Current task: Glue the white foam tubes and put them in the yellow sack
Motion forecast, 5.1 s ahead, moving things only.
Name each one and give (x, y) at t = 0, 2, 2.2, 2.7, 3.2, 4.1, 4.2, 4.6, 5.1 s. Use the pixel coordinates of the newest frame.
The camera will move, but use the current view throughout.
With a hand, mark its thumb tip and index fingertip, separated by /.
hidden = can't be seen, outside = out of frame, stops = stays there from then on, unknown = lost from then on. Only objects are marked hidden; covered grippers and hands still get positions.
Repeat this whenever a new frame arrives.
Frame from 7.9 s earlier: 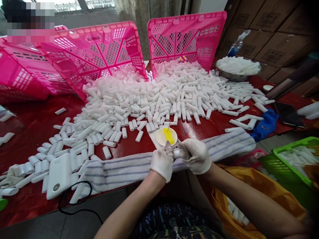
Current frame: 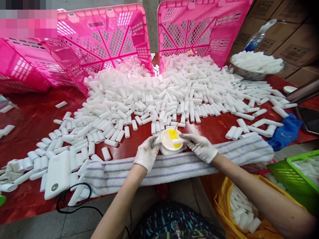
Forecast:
white foam tube: hidden hidden hidden (151, 135) (158, 140) (157, 143) (158, 144) (173, 153) (186, 162)
white foam tube: hidden hidden hidden (188, 132) (179, 136) (182, 145) (182, 146) (187, 148) (193, 163)
left hand: (159, 143)/(158, 137) (144, 131)/(151, 128) (150, 130)/(156, 128) (152, 137)/(150, 131) (159, 142)/(158, 137) (163, 145)/(159, 140) (166, 146)/(160, 141) (180, 155)/(176, 150) (187, 155)/(191, 162)
right hand: (183, 143)/(180, 136) (202, 134)/(199, 129) (178, 124)/(174, 119) (191, 129)/(187, 125) (183, 139)/(181, 133) unknown

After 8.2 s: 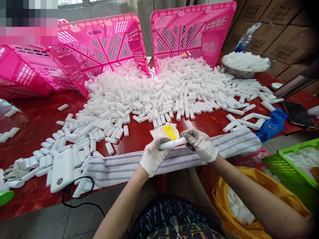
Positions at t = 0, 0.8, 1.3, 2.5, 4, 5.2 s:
white foam tube: (166, 145) (229, 172) hidden hidden hidden hidden
white foam tube: (180, 141) (241, 167) hidden hidden hidden hidden
white foam tube: hidden hidden (139, 130) (154, 131) (168, 146) hidden
white foam tube: hidden hidden hidden (172, 132) (181, 142) hidden
left hand: (173, 148)/(170, 141) (149, 137)/(148, 135) (140, 132)/(138, 128) (156, 132)/(153, 128) (173, 149)/(169, 144) (151, 118)/(148, 111)
right hand: (182, 134)/(182, 136) (221, 148)/(222, 148) unknown

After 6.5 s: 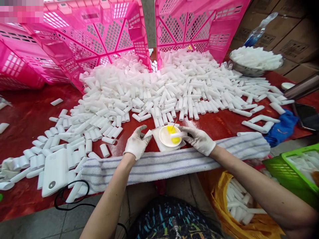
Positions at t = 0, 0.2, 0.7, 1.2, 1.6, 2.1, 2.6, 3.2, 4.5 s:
white foam tube: (148, 134) (147, 133) (152, 139) (170, 149) (182, 157) hidden hidden hidden hidden
white foam tube: (177, 135) (176, 138) (177, 143) (184, 146) (189, 157) hidden hidden hidden hidden
white foam tube: hidden hidden hidden hidden hidden hidden hidden (147, 129) (162, 143)
white foam tube: hidden hidden hidden hidden hidden hidden (252, 113) (176, 133) (185, 138)
left hand: (150, 136)/(146, 128) (150, 136)/(147, 127) (159, 141)/(149, 138) (176, 151)/(175, 147) (181, 149)/(183, 152) (139, 122)/(142, 117) (149, 123)/(152, 121) (150, 131)/(147, 127) (169, 145)/(165, 139)
right hand: (182, 138)/(179, 131) (182, 139)/(179, 136) (182, 145)/(183, 144) (187, 140)/(186, 139) (192, 146)/(193, 157) (249, 131)/(252, 132) (243, 113)/(242, 113) (179, 133)/(177, 129) (188, 137)/(187, 134)

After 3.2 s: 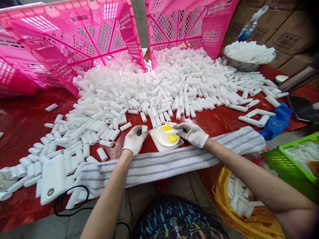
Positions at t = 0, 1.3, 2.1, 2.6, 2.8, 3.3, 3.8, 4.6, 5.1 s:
thin glue stick: (168, 123) (168, 123) (168, 123) (168, 123) (168, 123) (168, 123) (168, 123) (169, 125) (178, 129)
white foam tube: (144, 129) (160, 143) (155, 145) (160, 153) (170, 165) (185, 171) hidden hidden hidden
white foam tube: (173, 132) (183, 137) (175, 143) (174, 161) (174, 169) (192, 175) hidden hidden hidden
left hand: (147, 131)/(144, 128) (166, 145)/(163, 139) (161, 147)/(158, 140) (161, 148)/(163, 157) (170, 152)/(173, 165) (187, 160)/(186, 174) (169, 146)/(158, 129) (171, 147)/(162, 126) unknown
right hand: (176, 132)/(174, 128) (185, 136)/(184, 133) (179, 139)/(179, 136) unknown

